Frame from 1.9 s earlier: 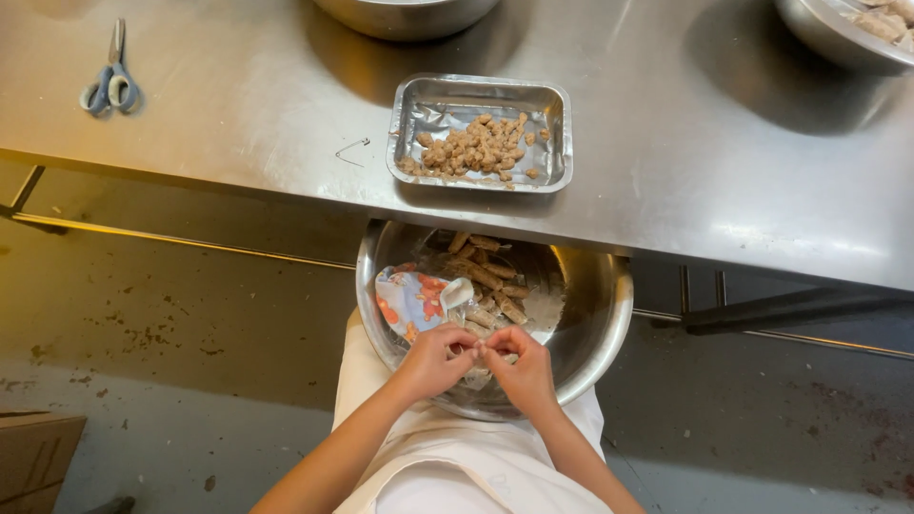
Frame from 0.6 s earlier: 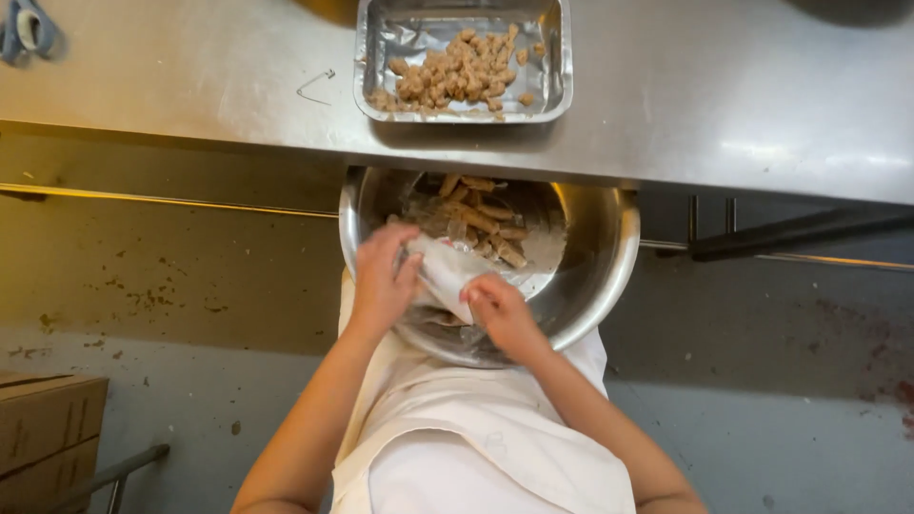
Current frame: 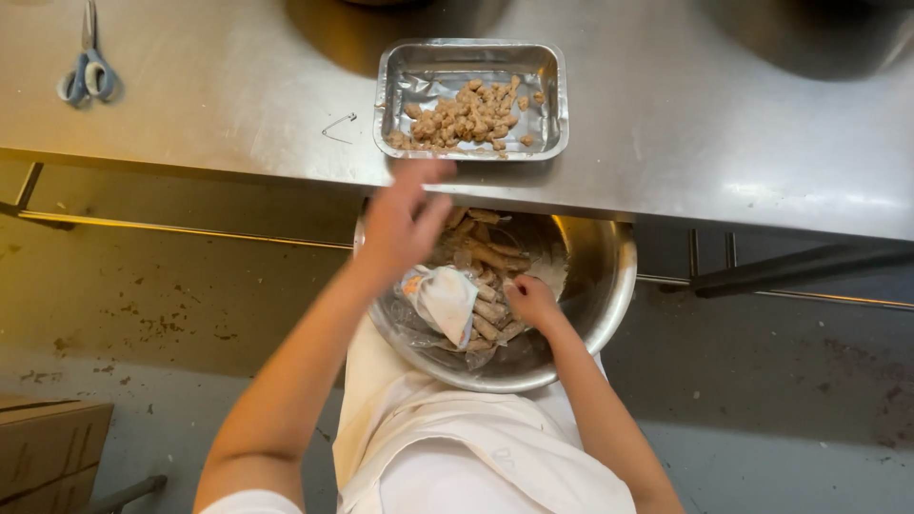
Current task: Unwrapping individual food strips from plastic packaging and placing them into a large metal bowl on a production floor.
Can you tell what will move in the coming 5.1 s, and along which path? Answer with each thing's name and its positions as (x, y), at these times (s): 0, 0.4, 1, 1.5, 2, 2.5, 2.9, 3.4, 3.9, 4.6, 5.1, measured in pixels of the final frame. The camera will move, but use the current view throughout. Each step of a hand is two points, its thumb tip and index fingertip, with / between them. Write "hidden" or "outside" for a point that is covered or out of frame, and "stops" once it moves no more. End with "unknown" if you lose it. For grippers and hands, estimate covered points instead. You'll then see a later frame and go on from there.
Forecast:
white patterned cloth: (444, 300) (444, 300) (444, 300) (444, 300) (444, 300) (444, 300) (444, 300) (444, 300) (444, 300) (469, 302) (431, 289)
plastic-wrapped food strip: (511, 287) (501, 294) (506, 325) (509, 305) (595, 311) (504, 299) (494, 300) (496, 308) (488, 326) (497, 303) (459, 305)
left hand: (455, 202)/(453, 169) (509, 258)/(521, 266) (437, 217)/(439, 202) (496, 314)/(500, 303) (444, 133)/(448, 128) (499, 287)/(509, 300) (491, 283)/(499, 285) (489, 315)/(490, 313) (484, 319)/(486, 318) (487, 303)/(482, 296) (438, 278)/(432, 275)
right hand: (508, 288)/(510, 292) (488, 306)/(490, 294) (501, 302)/(488, 315) (510, 308)/(509, 326) (601, 321)/(579, 331) (491, 289)/(488, 288) (485, 306)/(485, 299) (501, 307)/(502, 297) (500, 323)/(492, 315) (497, 312)/(491, 312) (460, 318)/(452, 318)

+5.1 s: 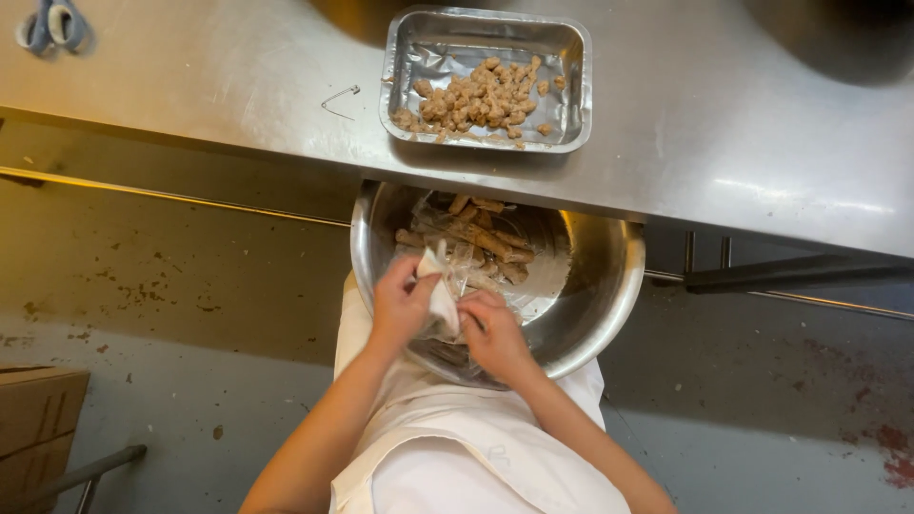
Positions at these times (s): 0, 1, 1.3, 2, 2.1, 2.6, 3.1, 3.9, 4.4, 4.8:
white patterned cloth: (437, 294) (468, 300) (468, 300) (468, 300) (468, 300) (468, 300) (468, 300) (468, 300) (465, 282) (477, 305)
plastic-wrapped food strip: hidden (493, 292) (494, 307) (562, 309) (606, 301) (489, 273) (496, 280) (479, 320) (507, 324) (485, 300)
left hand: (439, 273)/(432, 270) (497, 226)/(510, 237) (480, 228)/(475, 221) (500, 261)/(503, 256) (464, 169)/(465, 163) (478, 284)/(471, 258) (500, 278)/(497, 262) (476, 322)/(482, 315) (464, 265)/(464, 249) (467, 294)/(469, 295)
right hand: (460, 316)/(451, 315) (493, 261)/(483, 259) (499, 287)/(487, 297) (562, 312)/(557, 329) (616, 315)/(601, 334) (491, 278)/(496, 285) (497, 285)/(497, 277) (485, 326)/(485, 322) (508, 305)/(498, 305) (483, 309)/(478, 312)

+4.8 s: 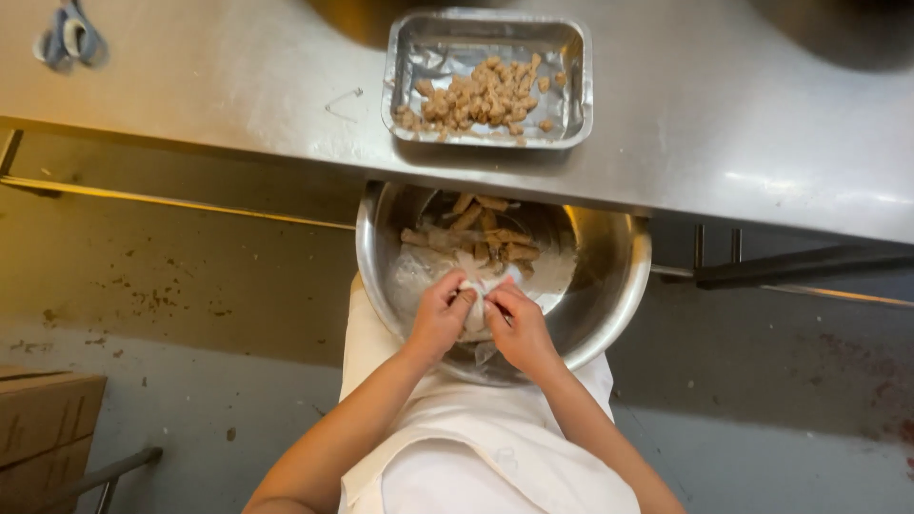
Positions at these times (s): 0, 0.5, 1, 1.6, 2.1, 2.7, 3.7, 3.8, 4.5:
white patterned cloth: (478, 297) (443, 256) stops
plastic-wrapped food strip: (490, 296) (474, 270) hidden hidden hidden hidden hidden hidden hidden
plastic-wrapped food strip: hidden (494, 214) (517, 244) (502, 305) (505, 309) (566, 290) (498, 296) (493, 300) (498, 310)
left hand: (471, 291)/(473, 291) (468, 305)/(469, 274) (498, 278)/(490, 260) (439, 216)/(443, 206) (500, 318)/(490, 311) (381, 190)/(396, 145) (494, 295)/(501, 289) (489, 305)/(485, 288) (496, 305)/(494, 306)
right hand: (487, 305)/(483, 308) (492, 239)/(480, 220) (522, 237)/(516, 237) (507, 289)/(496, 300) (507, 318)/(508, 330) (569, 300)/(560, 306) (498, 300)/(498, 292) (502, 301)/(500, 294) (505, 306)/(502, 294)

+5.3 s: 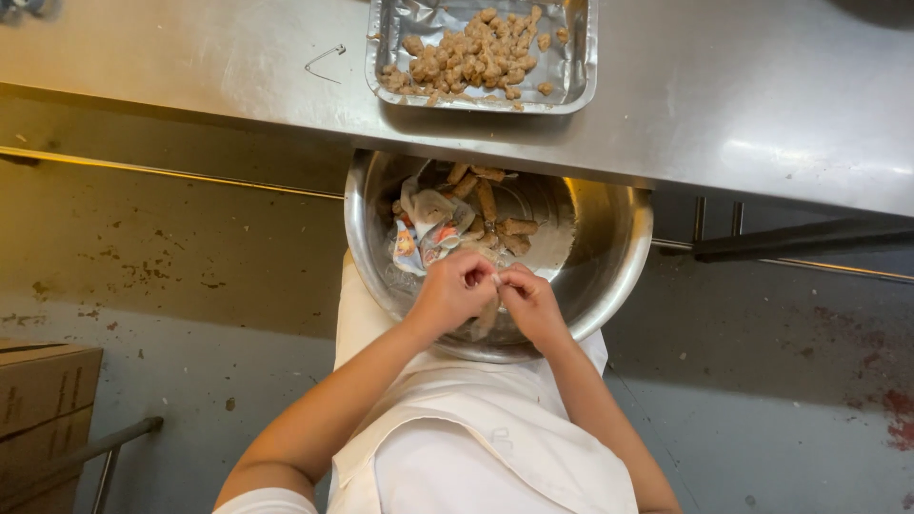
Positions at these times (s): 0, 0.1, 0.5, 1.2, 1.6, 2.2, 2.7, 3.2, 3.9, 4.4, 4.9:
plastic-wrapped food strip: (486, 310) (498, 292) (508, 288) (486, 250) hidden hidden hidden hidden hidden hidden hidden
plastic-wrapped food strip: hidden hidden hidden hidden (516, 236) (494, 298) (499, 278) (610, 277) (486, 239) (511, 270) (481, 276)
left hand: (491, 280)/(492, 277) (488, 268)/(492, 261) (450, 259)/(455, 252) (479, 257)/(458, 203) (442, 72)/(446, 13) (477, 199)/(488, 225) (487, 275)/(503, 249) (524, 184)/(522, 179) (492, 262)/(501, 273) (509, 270)/(512, 261) (473, 273)/(473, 272)
right hand: (496, 285)/(489, 289) (500, 280)/(490, 287) (510, 272)/(497, 274) (496, 241)/(481, 230) (517, 239)/(526, 255) (499, 266)/(488, 277) (493, 269)/(488, 283) (620, 285)/(606, 297) (516, 234)/(508, 234) (514, 273)/(514, 264) (492, 276)/(495, 273)

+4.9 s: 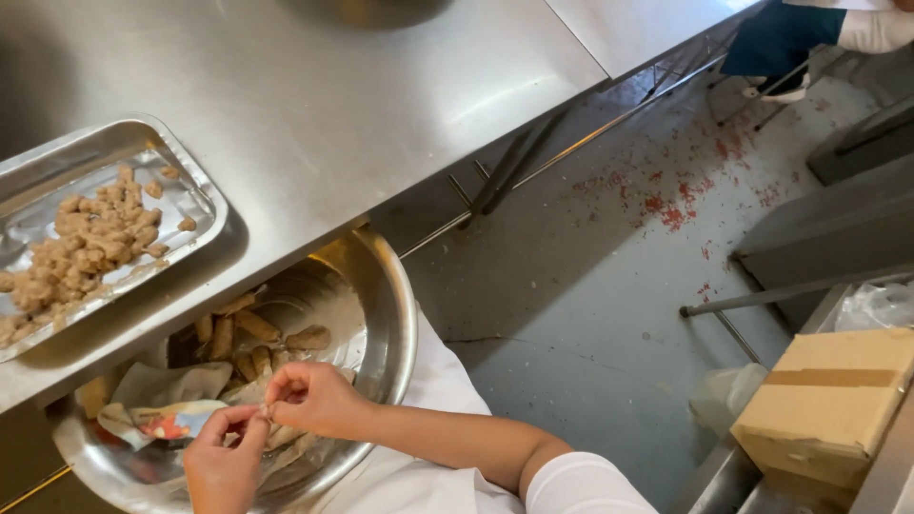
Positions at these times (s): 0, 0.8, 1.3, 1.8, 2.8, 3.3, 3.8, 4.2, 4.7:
white patterned cloth: (160, 405) (133, 414) (206, 416) (51, 508) stops
plastic-wrapped food strip: (266, 414) (295, 426) (265, 425) (244, 385) hidden hidden hidden hidden hidden
plastic-wrapped food strip: hidden hidden hidden hidden (269, 427) (271, 402) (297, 359) (289, 354) (256, 410)
left hand: (260, 416)/(261, 413) (207, 407)/(186, 391) (227, 418)/(236, 417) (249, 414)/(238, 382) (169, 367)/(203, 374) (248, 413)/(242, 381) (183, 331)/(176, 335) (126, 398)/(84, 369) (197, 394)/(224, 399)
right hand: (271, 408)/(271, 404) (277, 404)/(270, 413) (262, 423)/(256, 429) (275, 352)/(259, 345) (242, 405)/(243, 422) (277, 385)/(274, 405) (299, 362)/(302, 384) (288, 356)/(295, 359) (241, 378)/(235, 386)

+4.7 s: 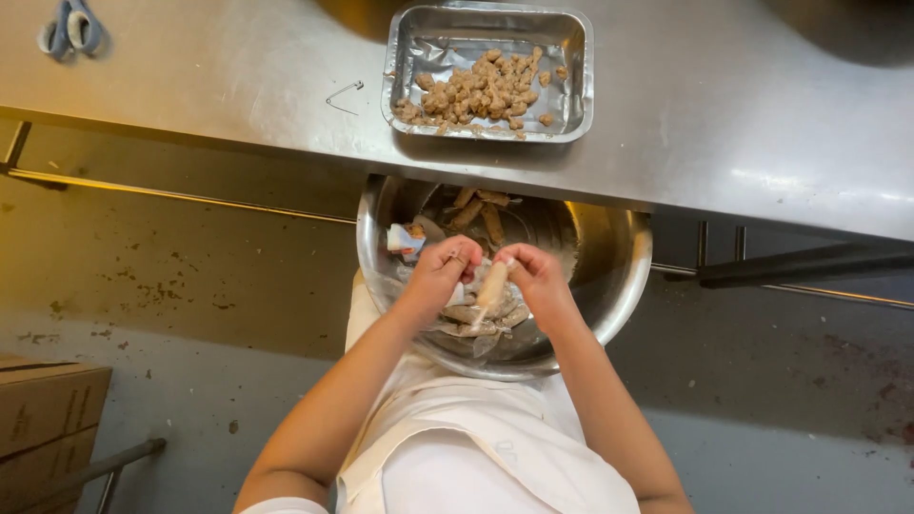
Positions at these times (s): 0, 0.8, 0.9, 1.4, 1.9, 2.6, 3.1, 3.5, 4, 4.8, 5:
white patterned cloth: (411, 244) (411, 244) (411, 244) (411, 244) (483, 283) (424, 226) stops
plastic-wrapped food strip: (493, 286) (493, 317) (491, 315) (494, 299) (497, 306) hidden hidden hidden hidden hidden hidden
plastic-wrapped food strip: hidden hidden hidden hidden hidden (492, 207) (507, 247) (496, 299) (498, 291) (574, 266) (488, 252)
left hand: (473, 243)/(483, 260) (487, 311)/(486, 307) (484, 315)/(485, 309) (485, 274)/(482, 276) (481, 290)/(481, 280) (446, 284)/(462, 258) (496, 250)/(490, 251) (474, 207)/(483, 223) (483, 286)/(499, 259) (392, 168)/(405, 118) (485, 263)/(485, 243)
right hand: (500, 256)/(494, 258) (500, 313)/(502, 303) (499, 315)/(502, 306) (499, 298)/(490, 304) (487, 296)/(480, 304) (487, 222)/(487, 215) (501, 229)/(499, 238) (500, 270)/(490, 278) (501, 279)/(488, 282) (568, 273)/(559, 282) (492, 256)/(494, 262)

